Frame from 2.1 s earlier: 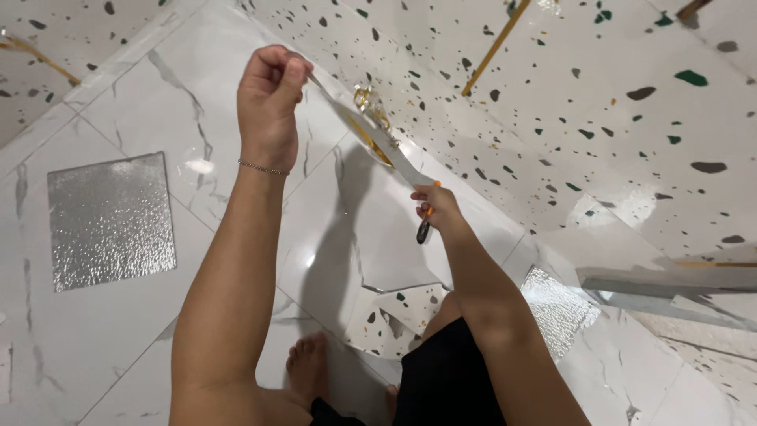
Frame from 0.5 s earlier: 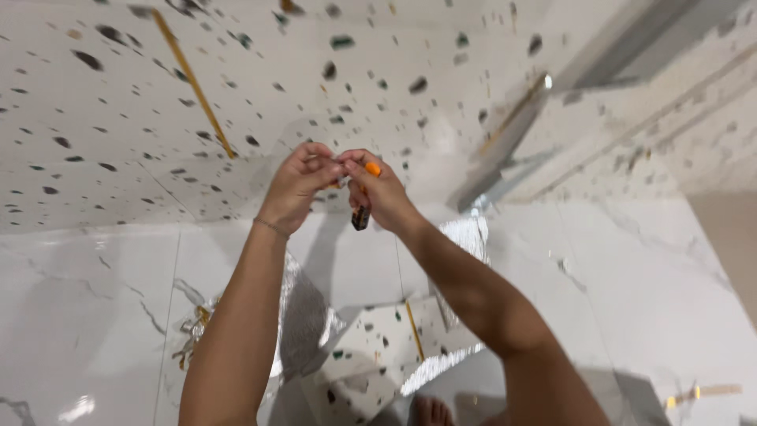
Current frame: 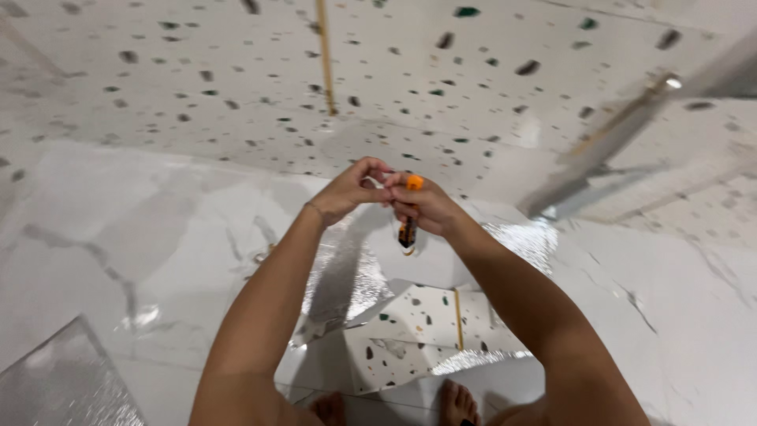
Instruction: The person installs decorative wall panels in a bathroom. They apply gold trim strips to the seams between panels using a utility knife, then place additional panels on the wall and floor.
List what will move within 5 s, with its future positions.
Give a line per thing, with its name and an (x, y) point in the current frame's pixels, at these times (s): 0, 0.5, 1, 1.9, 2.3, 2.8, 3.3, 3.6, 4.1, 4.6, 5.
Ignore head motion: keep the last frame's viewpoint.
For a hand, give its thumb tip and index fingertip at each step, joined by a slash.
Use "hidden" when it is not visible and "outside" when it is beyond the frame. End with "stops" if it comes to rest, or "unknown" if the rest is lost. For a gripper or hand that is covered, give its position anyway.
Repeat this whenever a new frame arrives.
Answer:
orange and black utility knife: (410, 213) (406, 204) (342, 171) (292, 152) (270, 147) (267, 145) (264, 145) (268, 159) (298, 182) (304, 187) (306, 187)
short gold trim strip: (400, 217) (381, 226) (321, 174) (275, 141) (257, 127) (257, 125) (254, 130) (261, 124) (266, 135) (270, 131) (270, 129)
left hand: (388, 196)/(388, 173) (372, 192)/(373, 171) (288, 163)/(285, 159) (257, 112)/(259, 116) (249, 106)/(250, 114) (253, 110)/(249, 114) (256, 105)/(247, 114) (259, 111)/(247, 118) (265, 136)/(265, 138) stops
right hand: (396, 188)/(392, 185) (378, 191)/(379, 193) (324, 146)/(321, 148) (278, 131)/(278, 132) (264, 117)/(262, 118) (262, 115)/(262, 117) (262, 115)/(260, 116) (266, 127)/(269, 129) (288, 157)/(292, 157) (296, 163)/(298, 162) (296, 164)/(298, 162)

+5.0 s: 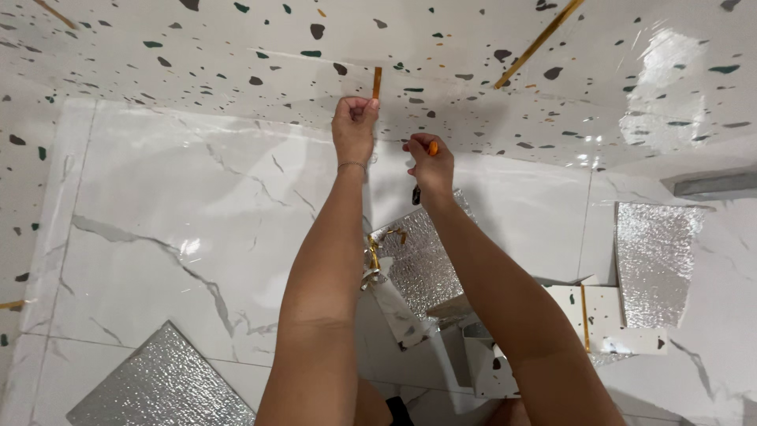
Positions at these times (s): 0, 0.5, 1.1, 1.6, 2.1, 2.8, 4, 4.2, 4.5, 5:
orange and black utility knife: (425, 174) (429, 171) (403, 109) (399, 122) (394, 129) (392, 130) (395, 140) (403, 148) (390, 136) (386, 130)
short gold trim strip: (376, 92) (374, 115) (359, 142) (365, 111) (374, 102) (379, 95) (377, 111) (379, 112) (369, 112) (379, 87)
left hand: (377, 100)/(370, 107) (370, 114)/(365, 114) (367, 102)/(374, 99) (365, 91)/(370, 93) (355, 80)/(370, 95) (383, 78)/(369, 96) (379, 90)/(372, 105) (379, 99)/(373, 108) (363, 87)/(367, 92) (380, 76)/(366, 91)
right hand: (413, 143)/(412, 139) (415, 144)/(415, 139) (379, 94)/(381, 87) (375, 114)/(376, 94) (381, 90)/(379, 96) (383, 87)/(376, 93) (388, 99)/(382, 99) (391, 113)/(391, 111) (381, 95)/(378, 102) (379, 87)/(375, 91)

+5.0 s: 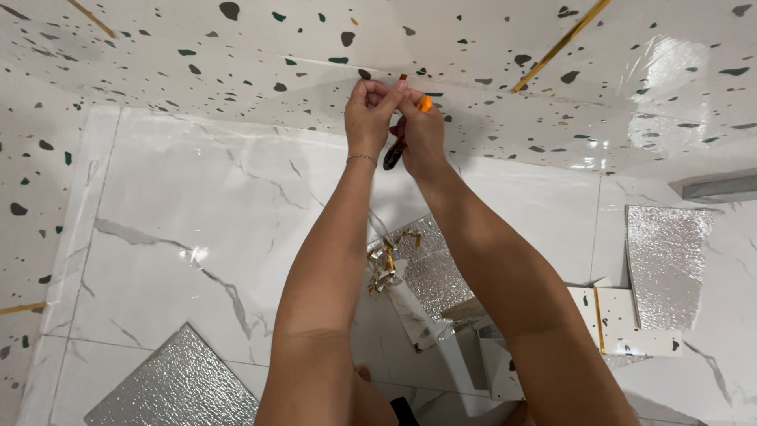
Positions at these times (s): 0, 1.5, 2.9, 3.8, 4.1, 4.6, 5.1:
orange and black utility knife: (406, 134) (409, 139) (445, 167) (449, 169) (446, 172) (454, 171) (450, 176)
short gold trim strip: (400, 92) (398, 92) (395, 108) stops
left hand: (402, 82)/(387, 96) (404, 75)/(387, 99) (399, 112)/(389, 114) (395, 111)/(385, 117) (396, 113)/(382, 122) (391, 123)/(378, 129) (396, 138)/(392, 133)
right hand: (400, 93)/(395, 97) (404, 101)/(399, 100) (435, 137)/(434, 134) (436, 140)/(436, 137) (432, 141)/(432, 140) (441, 144)/(440, 141) (437, 151)/(435, 148)

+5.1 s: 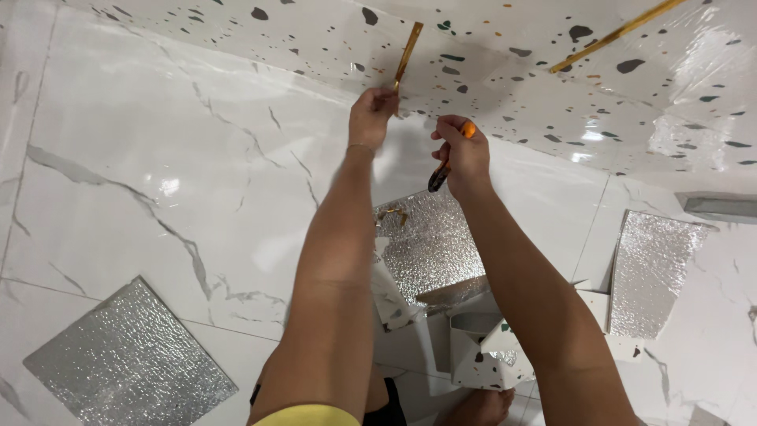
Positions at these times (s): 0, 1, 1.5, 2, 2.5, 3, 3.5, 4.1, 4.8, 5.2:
orange and black utility knife: (452, 157) (451, 161) (456, 166) (468, 171) (471, 175) (473, 182) (465, 190) (486, 200) (506, 202) (518, 208)
short gold trim strip: (403, 64) (406, 66) (405, 66) (399, 71) (399, 74) (399, 67) (405, 57) (407, 47) (401, 56) (403, 66)
left hand: (397, 100)/(393, 94) (392, 90)/(385, 91) (392, 90)/(378, 93) (388, 96)/(369, 92) (385, 107)/(369, 95) (385, 97)/(372, 93) (404, 61)/(390, 67) (408, 45)/(404, 26) (418, 31)/(413, 26) (413, 43)/(413, 40)
right hand: (442, 126)/(440, 122) (438, 130)/(437, 125) (443, 135)/(443, 131) (459, 138)/(459, 137) (463, 144)/(463, 141) (465, 151)/(465, 150) (450, 160)/(449, 155) (465, 168)/(463, 167) (487, 170)/(484, 166) (501, 176)/(496, 173)

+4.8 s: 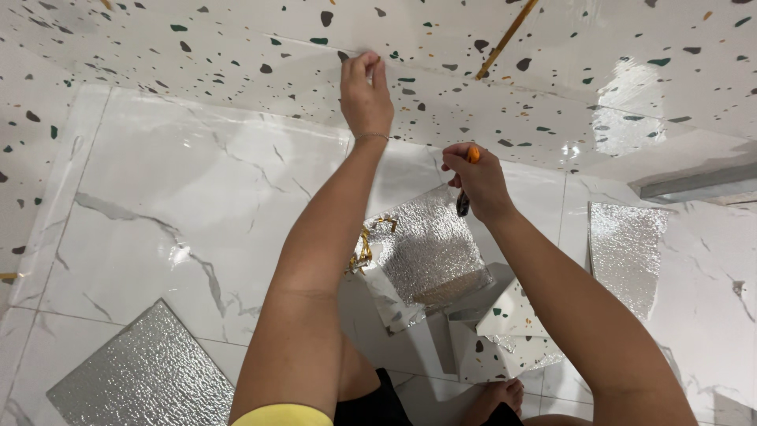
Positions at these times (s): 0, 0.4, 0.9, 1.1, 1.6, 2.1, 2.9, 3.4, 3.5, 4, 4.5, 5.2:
orange and black utility knife: (468, 181) (478, 184) (474, 178) (468, 178) (461, 169) (464, 174) (454, 165) (458, 173) (460, 177) (460, 176) (462, 178) (454, 183)
short gold trim strip: (370, 80) (372, 87) (375, 95) (373, 106) (374, 116) (374, 102) (373, 121) (371, 98) (372, 96) (371, 102) (373, 94) (375, 76)
left hand: (380, 61)/(376, 58) (377, 69)/(376, 67) (371, 85)/(372, 75) (364, 95)/(371, 85) (369, 110)/(380, 100) (366, 74)/(376, 64) (367, 111)/(377, 104) (369, 65)/(373, 61) (371, 58)/(374, 57) (376, 59)/(378, 52) (372, 62)/(354, 39) (383, 76)/(374, 82)
right hand: (448, 157)/(446, 156) (459, 159)/(456, 159) (453, 153)/(452, 153) (446, 153)/(446, 152) (438, 146)/(438, 143) (442, 148)/(441, 148) (432, 141)/(432, 140) (438, 150)/(436, 150) (440, 154)/(437, 152) (440, 154)/(438, 153) (440, 156)/(439, 155) (434, 162)/(433, 160)

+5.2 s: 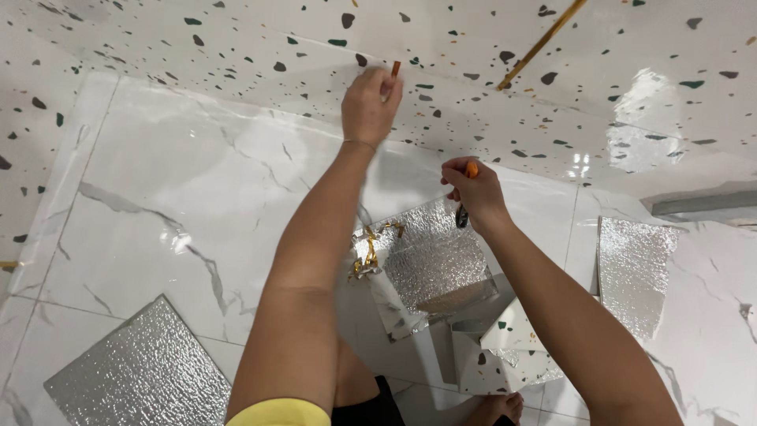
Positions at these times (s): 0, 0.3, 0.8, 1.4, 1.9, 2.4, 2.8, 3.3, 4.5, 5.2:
orange and black utility knife: (466, 195) (463, 196) (465, 197) (477, 203) (458, 195) (456, 209) (476, 217) (471, 205) (436, 267) (444, 256)
short gold trim strip: (392, 83) (391, 77) (387, 95) (386, 102) (382, 96) (390, 101) (385, 102) (390, 118) stops
foil-backed wall panel offcut: (431, 265) (431, 265) (431, 265) (431, 265) (431, 265) (431, 265) (431, 265) (431, 265) (440, 250) (431, 254)
left hand: (400, 82)/(389, 88) (393, 69)/(389, 77) (384, 108)/(378, 117) (383, 120)/(374, 130) (398, 68)/(370, 76) (376, 154)/(383, 149) (379, 129)/(376, 131) (361, 60)/(359, 66) (401, 229)/(401, 215) (398, 221)/(403, 209)
right hand: (446, 172)/(445, 170) (444, 175)/(441, 171) (447, 175)/(445, 172) (461, 182)/(459, 180) (440, 173)/(439, 169) (438, 186)/(436, 183) (460, 197)/(459, 194) (451, 181)/(448, 179) (418, 260)/(416, 236) (420, 243)/(428, 236)

